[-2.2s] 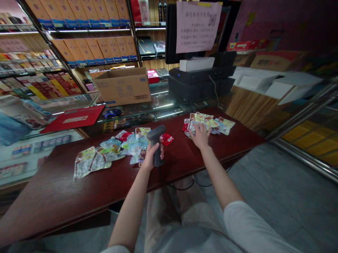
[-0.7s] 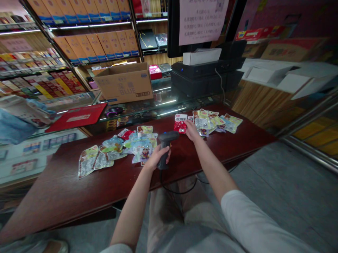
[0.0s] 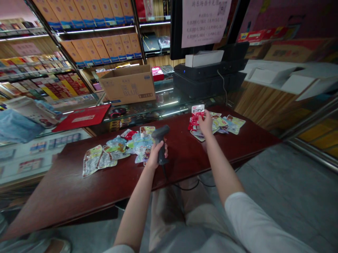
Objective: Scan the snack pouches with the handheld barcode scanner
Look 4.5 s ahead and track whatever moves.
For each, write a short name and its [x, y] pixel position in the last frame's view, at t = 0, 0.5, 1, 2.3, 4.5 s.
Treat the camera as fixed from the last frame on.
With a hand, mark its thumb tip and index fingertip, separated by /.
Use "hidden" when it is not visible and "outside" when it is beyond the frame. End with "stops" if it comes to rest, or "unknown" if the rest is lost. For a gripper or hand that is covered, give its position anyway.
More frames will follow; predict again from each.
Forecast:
handheld barcode scanner: [160, 139] [156, 138] [145, 137] hidden [154, 133]
red snack pouch: [198, 115] [201, 122] [202, 122] [202, 122] hidden
yellow and silver snack pouch: [147, 131] [147, 131] [147, 131] [157, 128] [206, 122]
left hand: [164, 141]/[165, 141] [159, 140]/[160, 142] [147, 138]/[152, 145] unknown
right hand: [199, 117]/[200, 111] [202, 122]/[202, 119] [164, 132]/[164, 128] [161, 128]/[167, 123] [204, 121]/[203, 117]

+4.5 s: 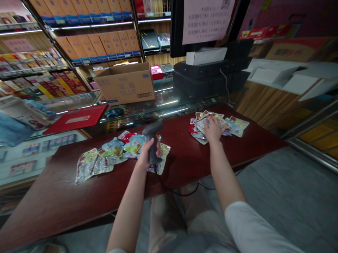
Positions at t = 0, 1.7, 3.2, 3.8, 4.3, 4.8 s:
handheld barcode scanner: [153, 137] [137, 149] [162, 140] [154, 138] [147, 139] [131, 147]
yellow and silver snack pouch: [161, 157] [157, 149] [201, 124] [208, 124] [206, 122] [211, 125]
left hand: [155, 138]/[157, 144] [140, 150]/[142, 151] [165, 143]/[169, 142] [155, 139]/[160, 139] [149, 141]/[152, 144] [133, 149]/[137, 154]
right hand: [206, 122]/[205, 118] [169, 135]/[172, 129] [208, 116]/[209, 116] [209, 120]/[208, 119] [203, 119]/[207, 112] [155, 144]/[155, 140]

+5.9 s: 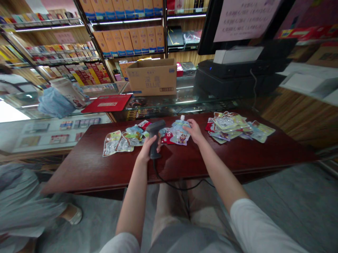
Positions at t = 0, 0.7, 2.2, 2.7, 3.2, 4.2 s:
handheld barcode scanner: [155, 134] [188, 130] [177, 125] [175, 125] [162, 122] [159, 128]
blue and purple spouted pouch: [180, 132] [220, 122] [224, 122] [220, 123] [225, 125] [225, 125]
red snack pouch: [167, 138] [167, 138] [167, 138] [167, 138] [167, 138] [181, 128]
left hand: [158, 136]/[158, 138] [193, 132]/[191, 134] [179, 127]/[181, 128] [178, 126]/[180, 127] [166, 123]/[167, 125] [162, 128]/[163, 131]
right hand: [182, 127]/[187, 123] [222, 117]/[227, 115] [232, 118]/[234, 114] [215, 126]/[220, 117] [186, 128]/[183, 126] [179, 128]/[185, 122]

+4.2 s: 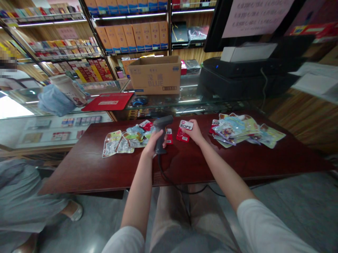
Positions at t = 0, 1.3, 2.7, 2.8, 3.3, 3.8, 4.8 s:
handheld barcode scanner: [161, 129] [178, 137] [170, 132] [168, 131] [167, 130] [167, 130] [145, 135]
blue and purple spouted pouch: [231, 128] [231, 128] [231, 128] [231, 128] [214, 140] [220, 143] [222, 145]
red snack pouch: [185, 131] [205, 121] [205, 122] [205, 122] [209, 125] stops
blue and green spouted pouch: [149, 136] [149, 136] [149, 136] [149, 136] [149, 136] [149, 136] [157, 134]
left hand: [164, 130]/[165, 133] [182, 139]/[181, 141] [173, 134]/[174, 135] [172, 133]/[172, 135] [170, 132]/[171, 134] [170, 132]/[171, 134] [148, 136]/[149, 142]
right hand: [182, 129]/[189, 124] [203, 118]/[207, 115] [207, 123]/[208, 123] [207, 124]/[208, 123] [197, 132]/[200, 126] [204, 134]/[203, 131] [161, 132]/[167, 124]

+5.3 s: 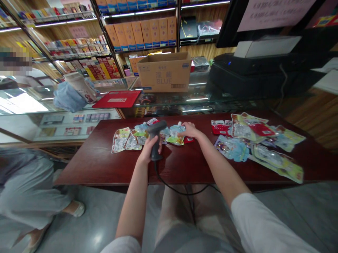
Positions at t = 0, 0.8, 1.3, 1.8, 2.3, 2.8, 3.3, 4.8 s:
handheld barcode scanner: [155, 135] [167, 135] [191, 129] [190, 128] [180, 123] [182, 124] [181, 124] [192, 133]
blue and green spouted pouch: [175, 134] [212, 122] [228, 115] [217, 117] [202, 117] [206, 117] [231, 119] [237, 119]
red snack pouch: [189, 139] [189, 139] [189, 139] [189, 139] [189, 139] [189, 139] [189, 139] [213, 120]
left hand: [159, 136]/[159, 140] [170, 137]/[169, 140] [196, 130]/[194, 132] [194, 131]/[193, 133] [185, 125]/[184, 128] [185, 126]/[184, 130] [185, 127]/[184, 129] [197, 135]/[194, 138]
right hand: [176, 136]/[180, 127] [210, 122]/[214, 116] [227, 115]/[228, 110] [217, 118]/[217, 112] [202, 118]/[202, 115] [204, 118]/[204, 115] [217, 122]/[223, 113] [215, 116]/[214, 116]

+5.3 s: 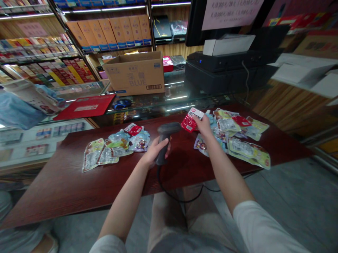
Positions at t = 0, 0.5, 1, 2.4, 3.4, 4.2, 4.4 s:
handheld barcode scanner: [166, 136] [161, 134] [150, 131] [116, 136] [145, 135] [162, 132] [170, 134]
red snack pouch: [192, 119] [197, 125] [194, 124] [201, 127] [201, 127] hidden hidden
red snack pouch: [133, 129] [133, 129] [133, 129] [133, 129] [155, 125] [187, 111] [194, 112]
yellow and silver snack pouch: [93, 155] [93, 155] [93, 155] [93, 155] [120, 149] [125, 147] [125, 147]
yellow and silver snack pouch: [109, 155] [109, 155] [109, 155] [109, 155] [138, 157] [140, 152] [140, 152]
blue and green spouted pouch: [118, 140] [118, 140] [118, 140] [118, 140] [152, 144] [149, 139] [149, 139]
blue and purple spouted pouch: [140, 141] [140, 141] [140, 141] [140, 141] [170, 143] [176, 141] [176, 141]
left hand: [170, 138]/[170, 140] [164, 136]/[166, 137] [153, 133]/[156, 133] [116, 135]/[119, 139] [145, 136]/[146, 135] [168, 129]/[170, 133] [174, 136]/[174, 140]
right hand: [192, 115]/[194, 113] [202, 118]/[211, 109] [192, 123]/[192, 117] [172, 135]/[169, 128] [160, 128]/[162, 130] [186, 117]/[188, 111] [194, 116]/[195, 114]

